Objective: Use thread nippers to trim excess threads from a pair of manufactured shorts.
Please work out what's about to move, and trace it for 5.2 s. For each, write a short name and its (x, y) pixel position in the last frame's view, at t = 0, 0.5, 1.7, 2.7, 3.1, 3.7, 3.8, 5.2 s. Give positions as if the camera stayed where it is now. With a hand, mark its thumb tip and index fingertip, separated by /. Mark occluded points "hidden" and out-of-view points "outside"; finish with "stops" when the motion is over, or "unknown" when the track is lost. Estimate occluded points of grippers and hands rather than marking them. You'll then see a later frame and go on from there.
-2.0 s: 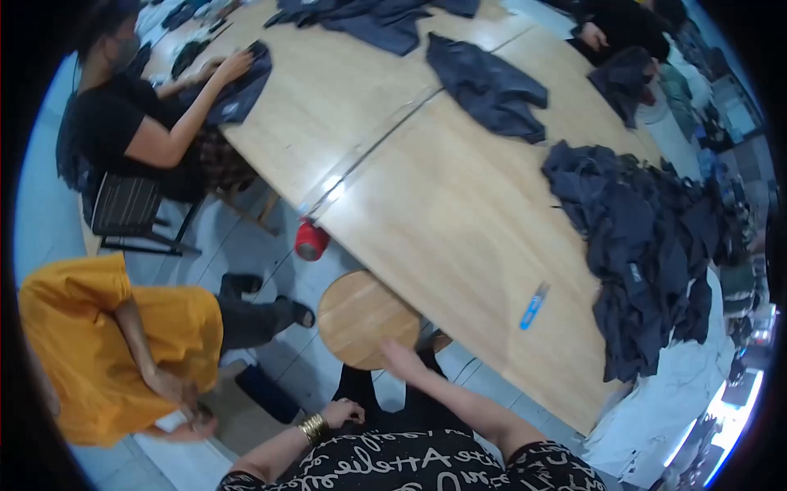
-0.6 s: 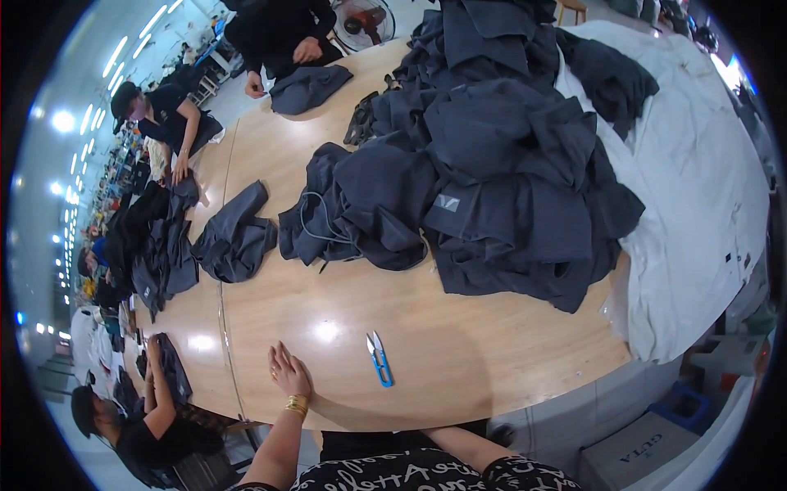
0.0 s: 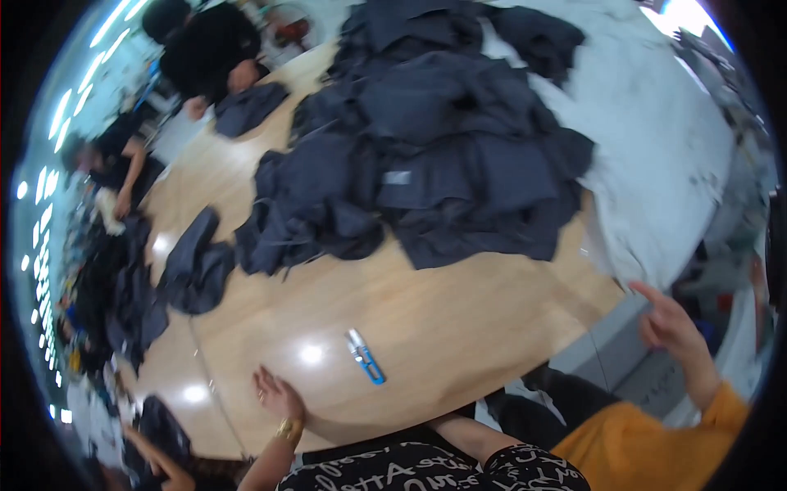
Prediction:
blue thread nippers: (365, 357) (365, 357) (365, 357) (365, 357) (365, 357) (365, 357) (365, 357) (383, 332)
bunch of dark gray shorts: (473, 166) (473, 166) (425, 154) (427, 151) (432, 161) (506, 259) (507, 257) outside
left hand: (276, 378)/(259, 367) (289, 395)/(282, 379) (281, 428)/(269, 410) (275, 432)/(262, 414) (274, 429)/(261, 411) (272, 431)/(259, 412) (274, 430)/(260, 411) (285, 245)/(278, 234)
right hand: (654, 315)/(631, 282) (422, 397)/(426, 375) (364, 179)/(368, 132) (414, 173)/(398, 133) (536, 95)/(518, 62) (556, 269)/(549, 244) (561, 276)/(556, 245) (378, 319)/(380, 306)

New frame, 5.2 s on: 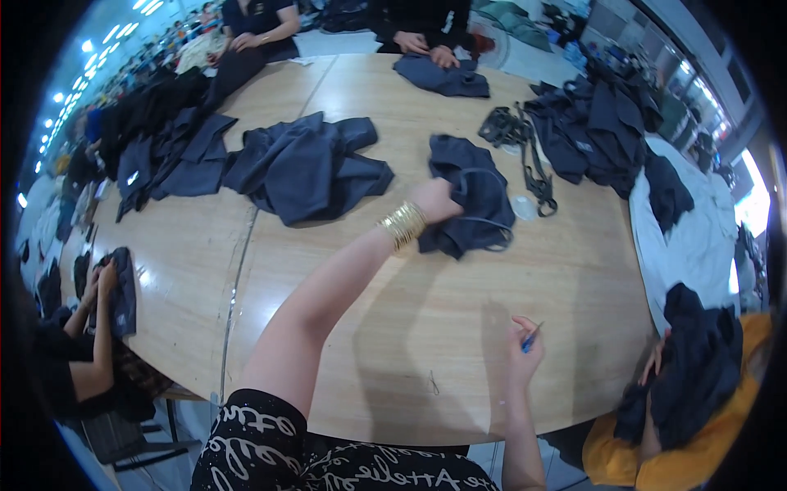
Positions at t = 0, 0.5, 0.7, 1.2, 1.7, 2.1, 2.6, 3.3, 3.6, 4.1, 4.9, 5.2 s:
blue thread nippers: (530, 339) (580, 292) (681, 253) (413, 400) (423, 389) (432, 378) (445, 361) (401, 340) (384, 301) (381, 293) (474, 236) (484, 240)
dark gray shorts with logo patch: (305, 166) (305, 166) (305, 165) (290, 164) (379, 249) (370, 310) (383, 313) (390, 310) (398, 318) (397, 319) (391, 309) (378, 301)
dark gray shorts with drawstring: (467, 196) (516, 302) (611, 235) (580, 259) stops
left hand: (459, 213)/(448, 198) (355, 298)/(368, 278) (254, 201)/(247, 180) (266, 121)/(258, 115) outside (236, 322)/(217, 253) (299, 349)/(303, 333) (327, 288)/(319, 275) (363, 288)/(360, 283) (364, 286)/(361, 283) (283, 281)/(281, 278) (298, 265)/(305, 248)
right hand: (513, 328)/(518, 318) (560, 290)/(573, 264) (669, 246)/(677, 228) (404, 395)/(397, 383) (421, 320)/(456, 267) (537, 319)/(526, 301) (449, 347)/(450, 336) (398, 335)/(400, 323) (392, 306)/(401, 295) (389, 298)/(397, 287) (463, 231)/(477, 218) (462, 236)/(474, 227)

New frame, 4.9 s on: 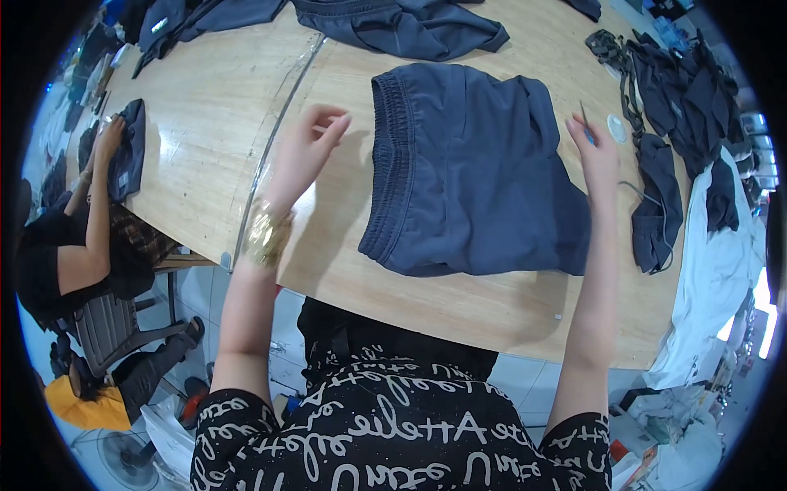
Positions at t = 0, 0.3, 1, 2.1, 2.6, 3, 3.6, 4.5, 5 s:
blue thread nippers: (588, 130) (620, 136) (604, 271) (627, 139) (598, 264) (611, 235) (634, 283) (549, 133) (530, 259)
dark gray shorts with logo patch: (473, 178) (477, 161) (457, 225) (475, 161) (460, 143) (455, 158) (459, 183) (478, 214) (486, 233)
left hand: (347, 118)/(341, 117) (389, 93)/(393, 79) (366, 250)/(348, 192) (332, 62)/(333, 59) (340, 225)/(360, 216) (338, 155)/(324, 120) (361, 216)/(361, 191) (476, 91)/(485, 72) (377, 200)/(397, 198)
right hand: (566, 122)/(577, 116) (582, 124)/(592, 121) (591, 264)/(594, 260) (615, 131)/(619, 130) (592, 264)/(597, 255) (596, 226)/(604, 219) (624, 274)/(625, 281) (534, 128)/(546, 127) (528, 262)/(526, 246)

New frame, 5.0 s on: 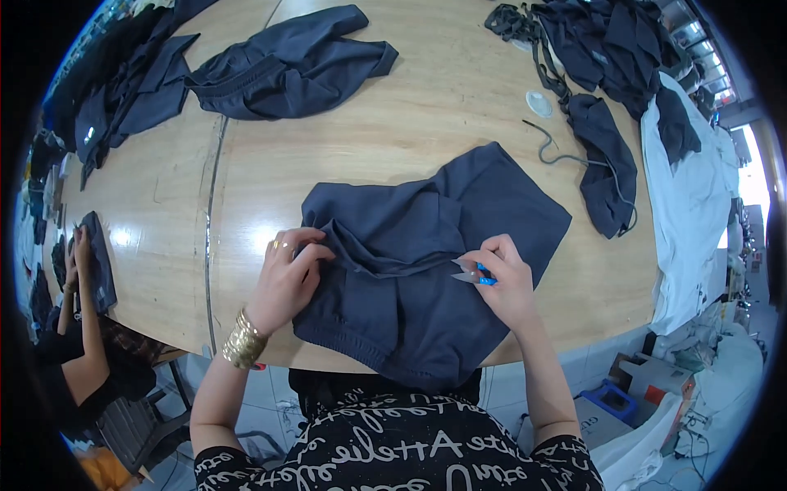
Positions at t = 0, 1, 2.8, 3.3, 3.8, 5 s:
blue thread nippers: (477, 274) (418, 252) (456, 227) (615, 293) (554, 356) (478, 332)
dark gray shorts with logo patch: (424, 264) (419, 272) (421, 258) (435, 245) (420, 240) (420, 240)
left hand: (310, 266)/(326, 261) (370, 221)/(363, 219) (386, 192)/(381, 189) (353, 232)/(351, 207) (496, 376)/(520, 355) (470, 338)/(464, 340)
right hand: (477, 277)/(468, 263) (421, 251)/(412, 238) (447, 222)/(456, 219) (593, 305)/(590, 280) (567, 354)/(561, 316) (460, 383)/(432, 392)

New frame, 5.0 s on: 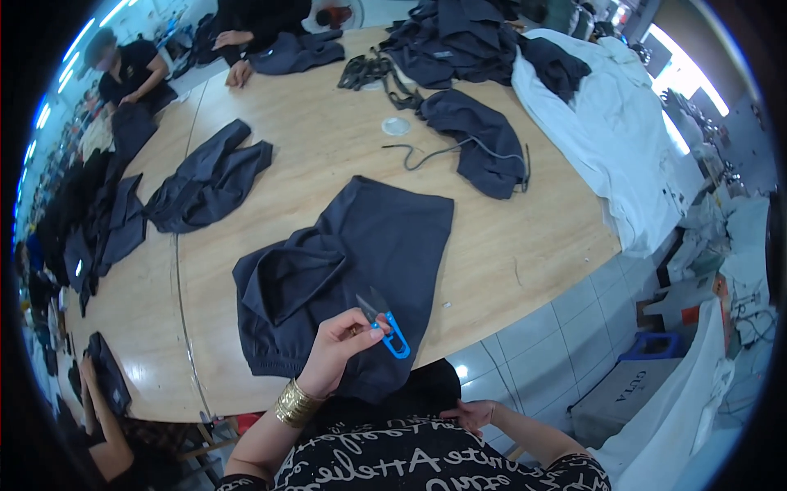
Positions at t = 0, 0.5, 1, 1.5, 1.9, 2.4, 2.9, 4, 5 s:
blue thread nippers: (384, 325) (396, 355) (310, 277) (298, 273) (289, 305) (317, 267) (309, 296) (311, 293) (401, 240)
dark gray shorts with logo patch: (348, 280) (348, 280) (355, 283) (340, 289) (336, 288) (337, 292) (335, 288) (328, 290) (301, 251)
left hand: (379, 333)/(374, 337) (386, 366)/(382, 354) (280, 307)/(272, 315) (248, 304)/(263, 294) (260, 305)/(272, 300) (284, 306)/(286, 298) (283, 307)/(286, 300) (278, 308)/(280, 301) (249, 286)/(263, 297)
right hand: (455, 397)/(431, 415) (384, 357)/(377, 325) (300, 300)/(295, 303) (282, 276)/(271, 263) (285, 296)/(269, 287) (300, 278)/(299, 283) (302, 308)/(309, 288) (301, 304)/(310, 288) (383, 260)/(382, 252)

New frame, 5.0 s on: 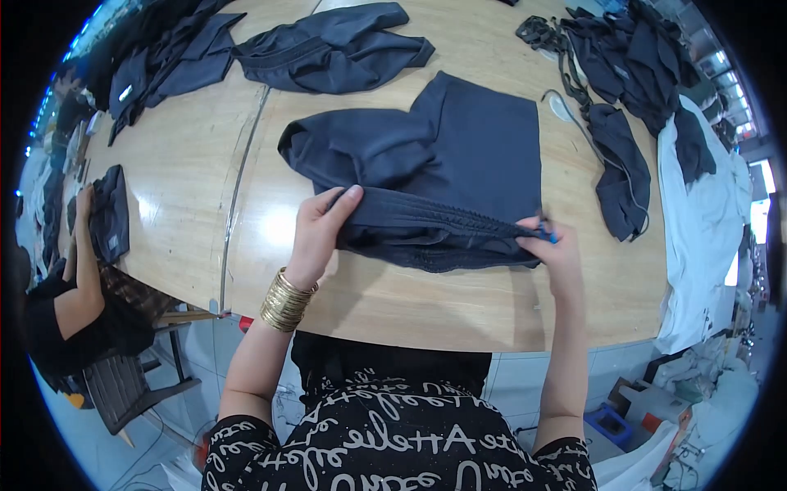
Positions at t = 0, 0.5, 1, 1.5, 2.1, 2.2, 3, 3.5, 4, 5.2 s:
blue thread nippers: (545, 231) (560, 219) (521, 227) (448, 276) (619, 155) (627, 162) hidden hidden outside hidden
dark gray shorts with logo patch: (430, 178) (453, 201) (452, 198) (470, 200) (457, 201) (466, 202) (449, 234) stops
dark gray shorts with drawstring: (620, 171) (620, 171) (620, 171) (620, 171) (615, 164) (615, 166) (575, 86) outside (310, 44) (265, 115)
left hand: (362, 190)/(367, 208) (358, 195)/(362, 204) (454, 219)/(439, 229) (447, 245)/(437, 245) (412, 237)/(417, 223) (413, 234)/(419, 212) unknown
right hand: (519, 239)/(517, 229) (534, 223)/(537, 226) (519, 225)/(525, 210) (458, 265)/(468, 258) (615, 158)/(626, 161) (620, 165)/(628, 169) unknown

